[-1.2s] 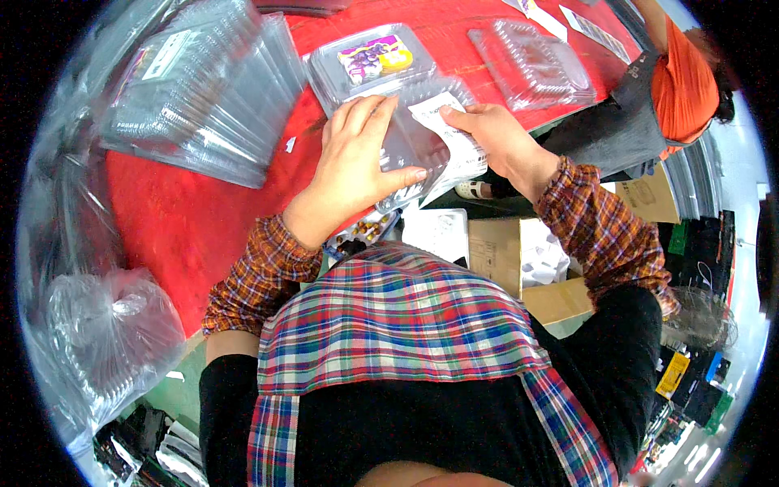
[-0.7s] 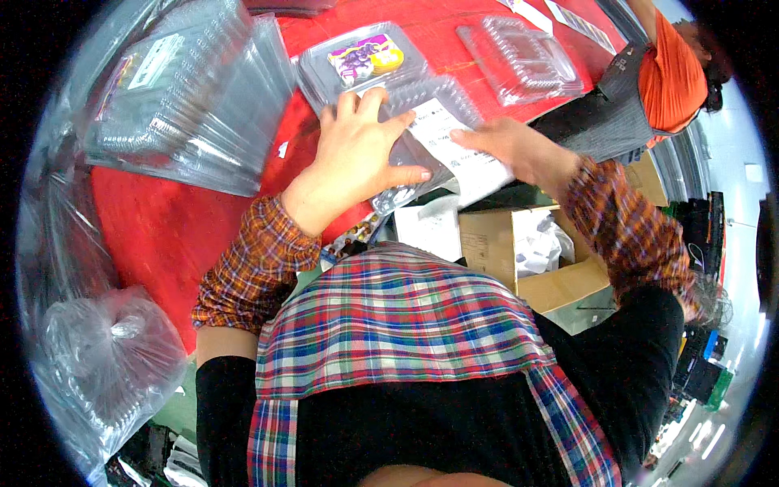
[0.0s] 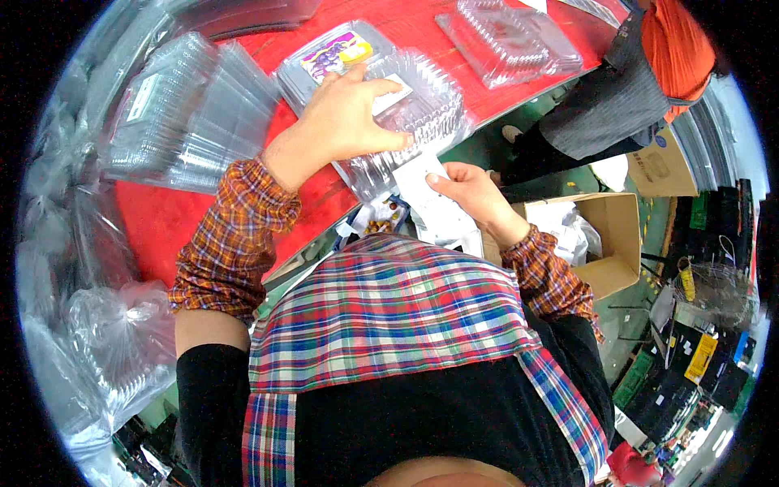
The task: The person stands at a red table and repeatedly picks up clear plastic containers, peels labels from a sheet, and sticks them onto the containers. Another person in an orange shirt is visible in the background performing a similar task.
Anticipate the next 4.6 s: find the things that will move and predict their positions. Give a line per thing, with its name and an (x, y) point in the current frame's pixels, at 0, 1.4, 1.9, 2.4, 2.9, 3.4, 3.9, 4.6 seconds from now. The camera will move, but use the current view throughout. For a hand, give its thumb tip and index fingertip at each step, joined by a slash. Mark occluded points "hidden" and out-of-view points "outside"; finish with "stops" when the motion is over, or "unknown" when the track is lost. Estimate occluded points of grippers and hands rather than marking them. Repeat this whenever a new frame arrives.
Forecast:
white label strip: (426, 192) (428, 193) (500, 241) (492, 228) (478, 135) (513, 70) (475, 87) (504, 186)
clear plastic clamshell container: (371, 103) (149, 90) stops
clear plastic clamshell container: hidden hidden hidden (348, 66) (348, 66) (348, 66) (348, 66) (377, 51)
left hand: (400, 140)/(394, 86) (420, 183)/(413, 173) (377, 198)/(376, 198) (354, 179)/(337, 155) (331, 178)/(307, 152) (406, 129)/(381, 66) (372, 53)/(381, 33) (453, 150)/(451, 60)
right hand: (429, 177)/(423, 183) (432, 184)/(438, 187) (508, 228)/(511, 226) (506, 212)/(507, 209) (491, 103)/(490, 102) (517, 38)/(508, 53) (445, 48)/(452, 74) (509, 176)/(500, 183)

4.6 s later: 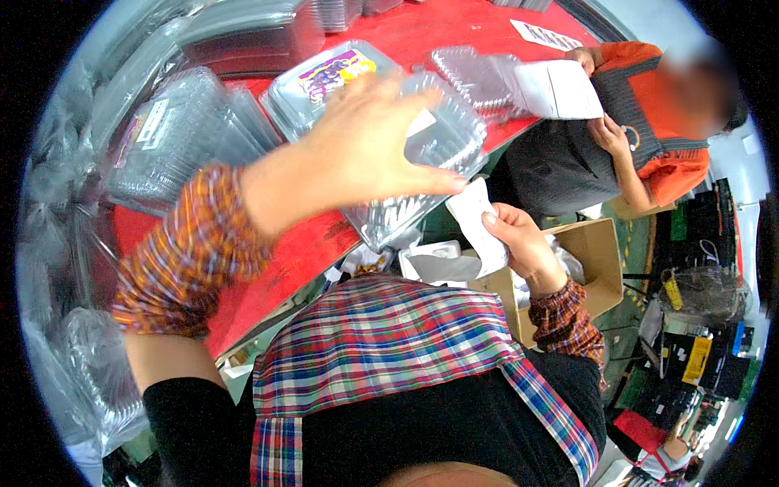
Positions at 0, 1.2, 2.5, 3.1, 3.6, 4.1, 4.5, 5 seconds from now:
white label strip: (477, 225) (414, 190) (438, 134) (482, 220) (446, 226) (444, 233) (422, 184) (428, 192)
clear plastic clamshell container: (371, 116) (148, 126) (155, 110) (155, 110) (155, 110) hidden hidden hidden
clear plastic clamshell container: hidden (334, 98) (334, 98) (355, 91) (367, 98) (145, 119) stops
left hand: (432, 198)/(431, 119) (191, 121)/(169, 80) (363, 80)/(363, 79) (412, 149)/(400, 68) (392, 150)/(391, 70) unknown
right hand: (482, 217)/(474, 223) (433, 178)/(426, 185) (404, 90)/(403, 104) (487, 213)/(475, 217) (453, 219)/(441, 222) (461, 227)/(448, 232) (444, 177)/(429, 170) (435, 177)/(435, 144)

